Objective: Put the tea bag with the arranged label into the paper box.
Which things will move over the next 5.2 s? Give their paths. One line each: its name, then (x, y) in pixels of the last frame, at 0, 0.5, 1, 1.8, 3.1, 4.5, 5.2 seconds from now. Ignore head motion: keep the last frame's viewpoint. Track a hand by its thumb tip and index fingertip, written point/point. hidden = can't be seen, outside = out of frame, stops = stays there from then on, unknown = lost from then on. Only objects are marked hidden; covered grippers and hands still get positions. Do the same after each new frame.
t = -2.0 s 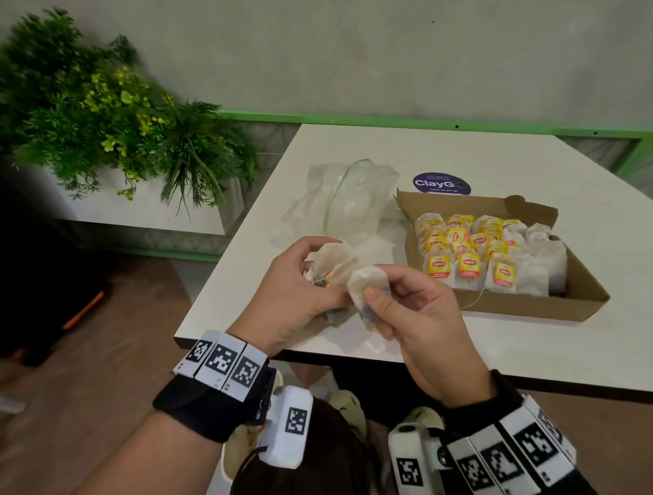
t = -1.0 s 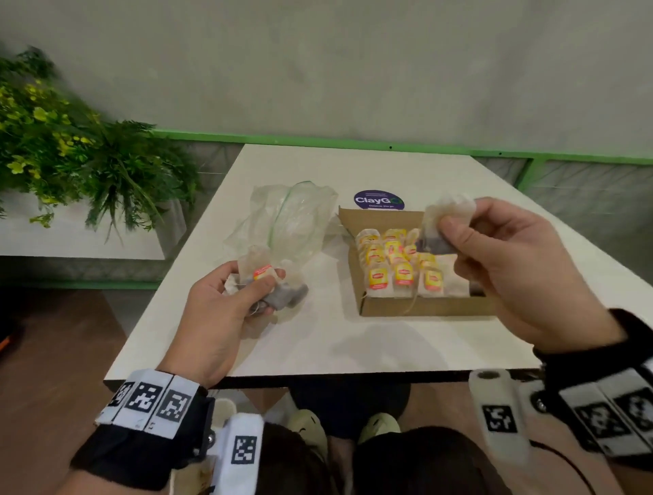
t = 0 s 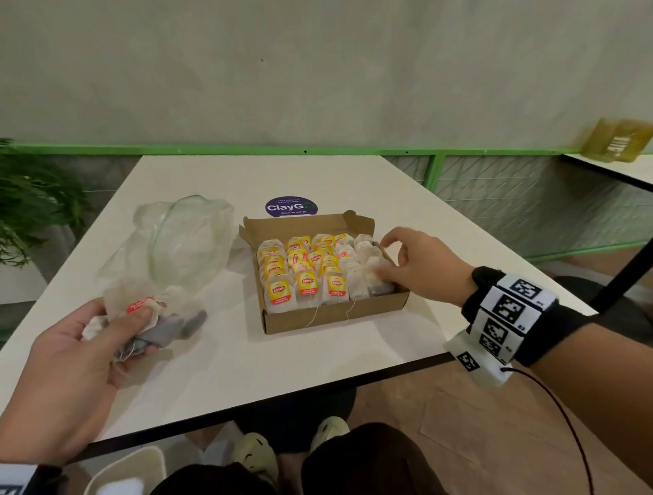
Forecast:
bunch of tea bags: (151, 319) (150, 319) (149, 318) (158, 320) (102, 339) (125, 324) (105, 349)
white tea bag without a label: hidden hidden hidden hidden (189, 316) (190, 332) (150, 309)
left hand: (145, 307)/(152, 301) (146, 310)/(154, 306) (148, 310)/(146, 295) (162, 321)/(148, 293) (76, 309)/(88, 302) (117, 302)/(94, 281) (123, 322)/(128, 292)
right hand: (379, 266)/(384, 253) (389, 313)/(380, 304) (373, 318)/(370, 313) (326, 285)/(329, 288) (177, 316)/(203, 276) (195, 320)/(194, 309) (145, 293)/(147, 303)

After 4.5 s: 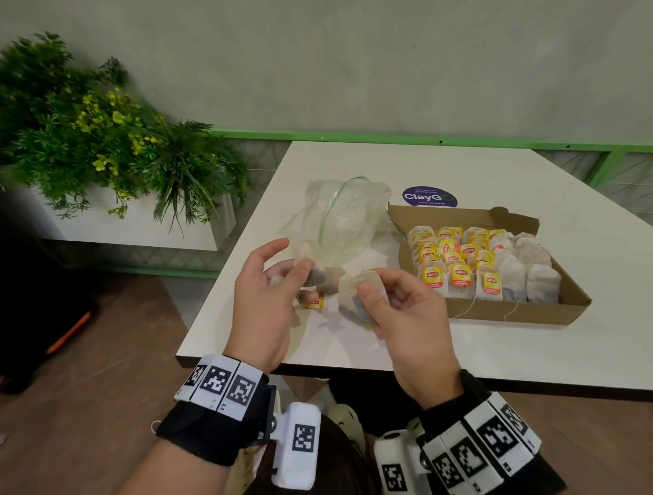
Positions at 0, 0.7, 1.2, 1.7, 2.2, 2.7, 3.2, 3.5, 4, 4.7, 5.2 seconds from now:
bunch of tea bags: (306, 278) (298, 294) hidden hidden hidden hidden hidden hidden hidden hidden hidden
white tea bag without a label: (359, 296) (334, 269) (349, 280) (337, 280) (439, 243) (557, 263) (537, 284) (536, 280) (544, 268) (543, 280) (543, 280)
tea bag with a yellow label: hidden hidden hidden hidden hidden hidden (351, 300) (351, 300) (351, 300) (351, 300) (357, 324)
left hand: (304, 259)/(288, 239) (315, 275)/(315, 252) (292, 301)/(285, 252) (329, 268)/(325, 253) (436, 242)/(445, 235) (575, 287)/(552, 247) (551, 309)/(546, 284) (549, 320)/(540, 300) (558, 328)/(545, 273) (355, 324)/(358, 287) (306, 298)/(320, 278)
right hand: (364, 286)/(365, 276) (332, 255)/(331, 263) (345, 273)/(343, 265) (343, 273)/(328, 266) (456, 236)/(441, 233) (568, 268)/(604, 285) (543, 284)/(572, 303) (577, 274)/(567, 267) (570, 316)/(535, 308) (432, 344)/(425, 333) (363, 332)/(360, 329)

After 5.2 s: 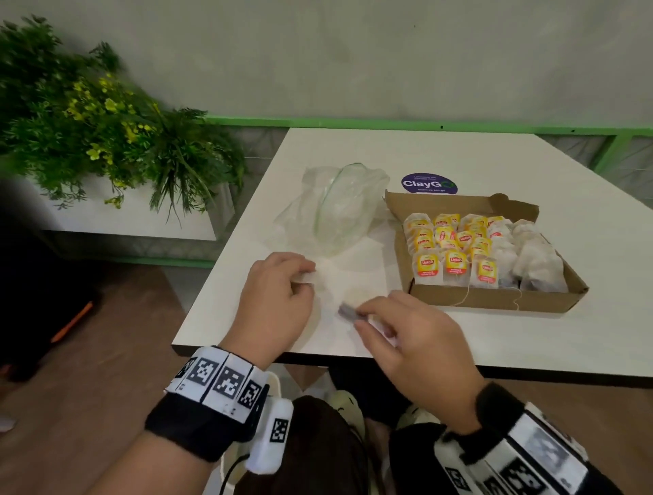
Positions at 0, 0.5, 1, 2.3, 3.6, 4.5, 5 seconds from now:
tea bag with a yellow label: (354, 312) (366, 316) (387, 301) (372, 288) (380, 309) (365, 300) (366, 301)
left hand: (302, 287)/(316, 267) (367, 309)/(360, 309) (394, 309)/(399, 297) (377, 278)/(381, 285) (374, 301)/(390, 289) (362, 267)/(367, 273) (364, 266)/(369, 280)
right hand: (358, 320)/(356, 317) (372, 330)/(372, 309) (402, 315)/(395, 319) (389, 321)/(380, 316) (394, 307)/(387, 276) (389, 329)/(386, 335) (392, 327)/(388, 312)

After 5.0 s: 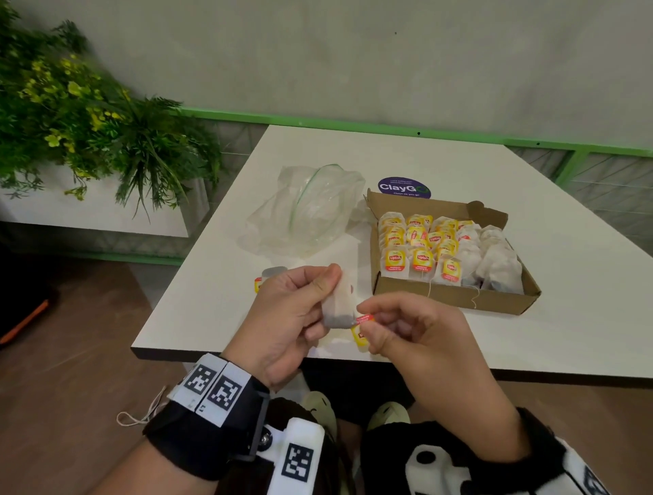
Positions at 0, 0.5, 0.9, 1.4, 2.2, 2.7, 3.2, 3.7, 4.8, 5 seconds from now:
tea bag with a yellow label: (339, 302) (350, 324) (348, 322) (343, 309) (331, 283) (359, 305) (368, 304) (381, 310) (369, 311) (369, 305)
left hand: (335, 268)/(341, 282) (360, 293)/(354, 303) (359, 293)/(353, 303) (340, 276)/(344, 288) (320, 252)/(325, 264) (361, 269)/(356, 281) (375, 307)/(363, 263) (384, 323)/(378, 271) (363, 310)/(360, 284) (378, 318)/(370, 289)
right hand: (362, 329)/(358, 314) (370, 309)/(367, 310) (399, 275)/(399, 276) (413, 300)/(395, 287) (367, 343)/(360, 337) (364, 297)/(352, 290) (380, 284)/(380, 269) (402, 284)/(393, 284) (377, 290)/(376, 302) (376, 275)/(375, 291)

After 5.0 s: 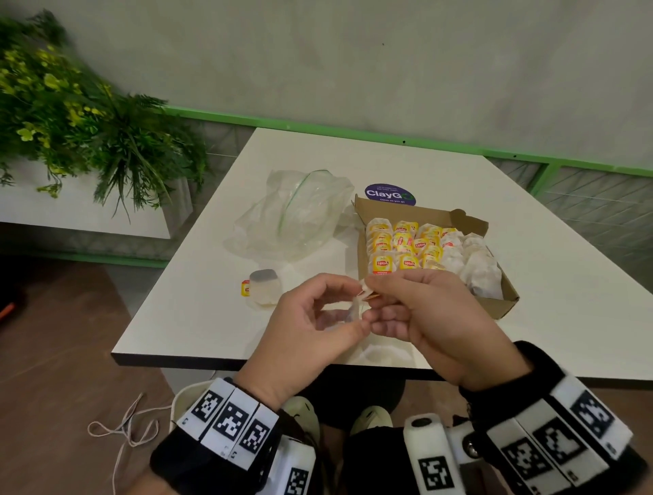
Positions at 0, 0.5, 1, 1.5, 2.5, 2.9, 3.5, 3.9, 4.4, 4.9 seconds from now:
tea bag with a yellow label: (358, 309) (351, 302) (344, 303) (347, 299) (359, 302) (359, 304) (356, 308) (436, 278) (466, 272) (457, 277)
left hand: (366, 322)/(359, 293) (358, 299)/(363, 297) (348, 293)/(360, 303) (352, 303)/(342, 277) (362, 303)/(361, 301) (355, 301)/(358, 304) (351, 297)/(358, 301) (356, 304)/(362, 293) (349, 302)/(361, 300) (292, 278)/(295, 270)
right hand: (365, 279)/(363, 295) (384, 302)/(374, 289) (366, 294)/(366, 292) (369, 282)/(374, 284) (370, 280)/(369, 279) (367, 282)/(366, 278) (364, 289)/(362, 285) (445, 262)/(444, 259) (467, 265)/(460, 258) (455, 271)/(449, 268)

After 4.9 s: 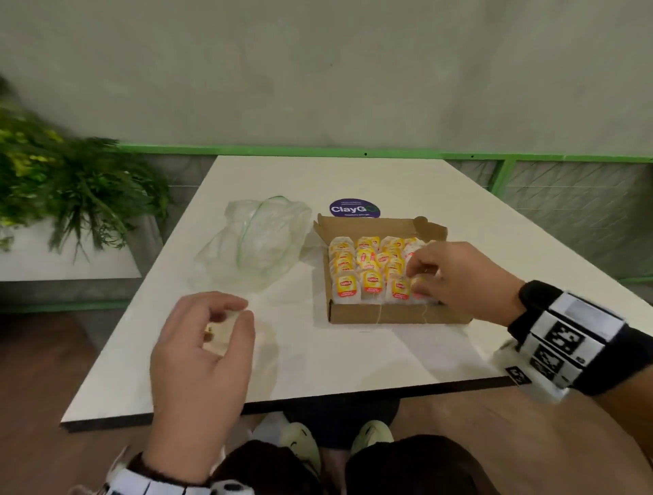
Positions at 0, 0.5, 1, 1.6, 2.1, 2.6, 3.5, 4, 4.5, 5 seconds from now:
tea bag with a yellow label: (217, 335) (241, 329) (279, 325) (312, 344) (305, 346) (321, 343) (320, 349) (316, 430) (320, 304) (317, 372)
left hand: (247, 315)/(248, 307) (248, 322)/(238, 330) (267, 341)/(264, 322) (255, 332)/(255, 303) (250, 322)/(261, 317) (265, 356)/(271, 351) (235, 303)/(225, 294) (207, 297)/(199, 276) (310, 414)/(318, 388) (299, 382)/(302, 324)
right hand: (417, 282)/(412, 279) (282, 376)/(273, 344) (280, 323)/(277, 330) (290, 325)/(290, 332) (282, 334)/(280, 344) (296, 329)/(292, 330) (293, 356)/(279, 348) (307, 419)/(310, 423) (317, 307)/(314, 310) (314, 368)/(308, 368)

